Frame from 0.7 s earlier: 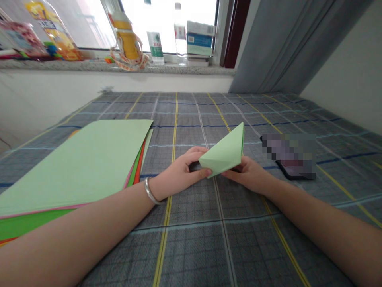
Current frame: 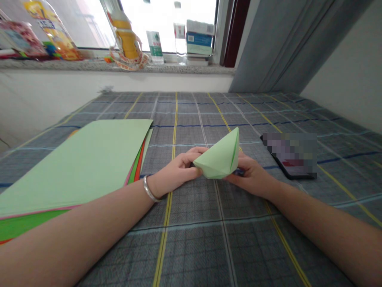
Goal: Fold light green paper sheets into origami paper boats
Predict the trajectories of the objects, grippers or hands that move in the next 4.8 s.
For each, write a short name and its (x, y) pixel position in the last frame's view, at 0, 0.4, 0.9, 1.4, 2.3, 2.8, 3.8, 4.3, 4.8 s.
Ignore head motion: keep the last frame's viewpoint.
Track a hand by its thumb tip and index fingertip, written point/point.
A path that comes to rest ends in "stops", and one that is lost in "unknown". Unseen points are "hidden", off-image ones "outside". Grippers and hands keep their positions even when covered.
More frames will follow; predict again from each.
light green origami paper boat: (220, 157) (219, 163) (224, 158) (218, 171) (220, 167) (213, 156) (223, 143) stops
left hand: (206, 172)/(213, 173) (202, 168)/(212, 175) (206, 165)/(214, 168) (205, 170)/(214, 176) (208, 172)/(212, 170) (203, 166)/(204, 164) (199, 165)/(209, 153) (202, 166)/(204, 161) (204, 188)/(192, 178)
right hand: (222, 177)/(216, 173) (221, 178)/(214, 178) (226, 168)/(214, 165) (225, 171)/(215, 172) (231, 163)/(223, 161) (222, 177)/(221, 168) (229, 160)/(231, 160) (230, 160)/(228, 156) (232, 160)/(229, 156)

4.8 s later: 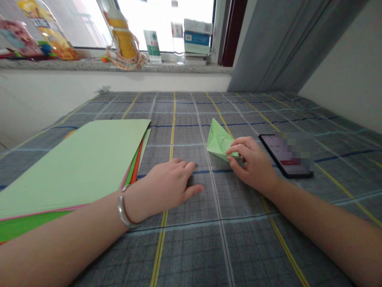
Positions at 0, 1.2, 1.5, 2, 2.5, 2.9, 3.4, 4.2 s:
light green origami paper boat: (221, 142) (208, 152) (207, 153) (208, 153) (212, 151) (216, 145) (240, 132) (248, 129)
left hand: (202, 188)/(190, 178) (201, 171)/(202, 159) (197, 166)/(197, 156) (193, 160)/(192, 152) (190, 149)/(187, 151) (181, 140)/(184, 131) (191, 157)/(197, 153) (192, 160)/(199, 155)
right hand: (230, 159)/(227, 156) (223, 172)/(222, 172) (226, 170)/(230, 172) (226, 165)/(239, 170) (235, 151)/(243, 153) (238, 146)/(244, 148) (254, 135)/(263, 138) (246, 141)/(248, 135)

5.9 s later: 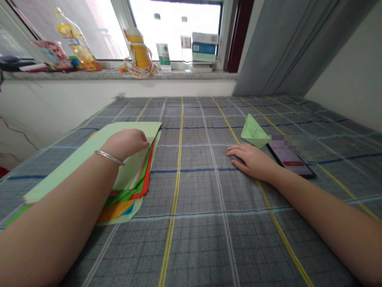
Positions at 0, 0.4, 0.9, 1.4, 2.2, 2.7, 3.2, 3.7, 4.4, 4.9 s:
light green paper sheet: (95, 149) (95, 149) (99, 151) (100, 149) (177, 157) (179, 158) (186, 155) (189, 155) (205, 168) (204, 168)
light green paper sheet: hidden hidden hidden hidden hidden hidden (163, 151) (165, 150) (165, 188) (154, 163)
left hand: (151, 144)/(145, 146) (152, 144)/(147, 144) (153, 140)/(145, 144) (147, 141)/(141, 146) (211, 170)/(205, 174) (214, 173)/(207, 176) (217, 175)/(211, 179) (213, 171)/(213, 177) (174, 146)/(171, 138) (141, 135)/(139, 139)
right hand: (233, 161)/(227, 157) (233, 161)/(227, 157) (233, 161)/(227, 157) (233, 162)/(227, 157) (220, 159)/(217, 159) (220, 159)/(220, 157) (223, 160)/(239, 132) (225, 172)/(214, 166) (237, 166)/(238, 167) (234, 167)/(236, 172)

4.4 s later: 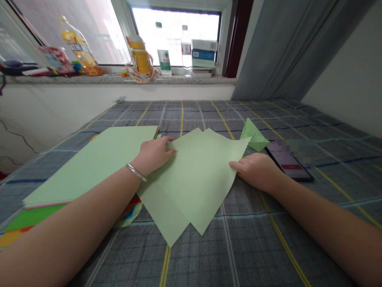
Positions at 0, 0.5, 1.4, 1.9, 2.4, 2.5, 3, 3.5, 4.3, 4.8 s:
light green paper sheet: (205, 171) (204, 171) (205, 175) (210, 174) (212, 186) (212, 187) (222, 187) (220, 176) (220, 172) (217, 173)
light green paper sheet: (165, 191) (154, 166) (121, 157) (116, 161) stops
left hand: (174, 149)/(171, 142) (142, 139)/(139, 142) (172, 156)/(181, 146) (177, 161)/(190, 147) (182, 174)/(199, 165) (183, 177)/(200, 168) (190, 194)/(194, 197) (191, 171)/(186, 160) (195, 171)/(188, 147) (190, 157)/(180, 145)
right hand: (237, 169)/(237, 170) (234, 170)/(235, 175) (229, 177)/(224, 176) (233, 185)/(222, 181) (240, 194)/(229, 189) (242, 193)/(231, 190) (257, 205)/(249, 200) (242, 173)/(244, 172) (241, 176)/(244, 154) (238, 176)/(241, 152)

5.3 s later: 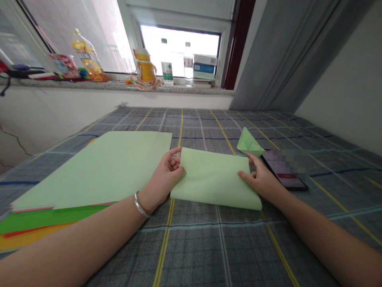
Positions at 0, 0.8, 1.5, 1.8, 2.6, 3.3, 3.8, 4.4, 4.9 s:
light green paper sheet: (215, 178) (214, 186) (215, 189) stops
left hand: (187, 169)/(183, 151) (189, 167)/(186, 154) (190, 169)/(187, 160) (192, 169)/(188, 160) (191, 170)/(188, 161) (192, 170)/(188, 155) (189, 169)/(187, 154) (186, 167)/(188, 160) (187, 168)/(189, 165)
right hand: (239, 172)/(245, 154) (239, 173)/(241, 156) (241, 171)/(242, 161) (242, 172)/(244, 164) (243, 173)/(237, 164) (243, 171)/(242, 162) (244, 170)/(244, 161) (245, 169)/(243, 160) (242, 169)/(240, 162)

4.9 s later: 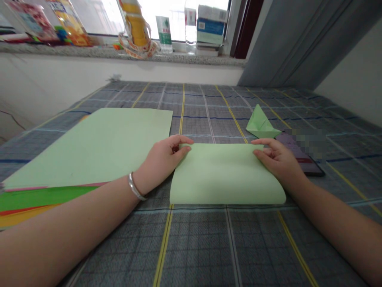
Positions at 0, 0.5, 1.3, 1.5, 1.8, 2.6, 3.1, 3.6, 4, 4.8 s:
light green paper sheet: (224, 173) (216, 160) (220, 165) (220, 165) (221, 165) (221, 168) (221, 168) stops
left hand: (190, 148)/(192, 146) (185, 142)/(188, 142) (188, 147)/(190, 148) (190, 147)/(192, 146) (196, 157)/(209, 153) (210, 174)/(206, 152) (215, 184)/(209, 155) (215, 186)/(212, 157) (215, 185)/(212, 156) (214, 198)/(212, 156)
right hand: (253, 152)/(250, 144) (242, 145)/(237, 142) (240, 146)/(239, 144) (240, 145)/(239, 144) (241, 146)/(239, 144) (241, 146)/(239, 144) (241, 146)/(239, 144) (234, 165)/(225, 153) (216, 186)/(213, 157) (228, 197)/(220, 150)

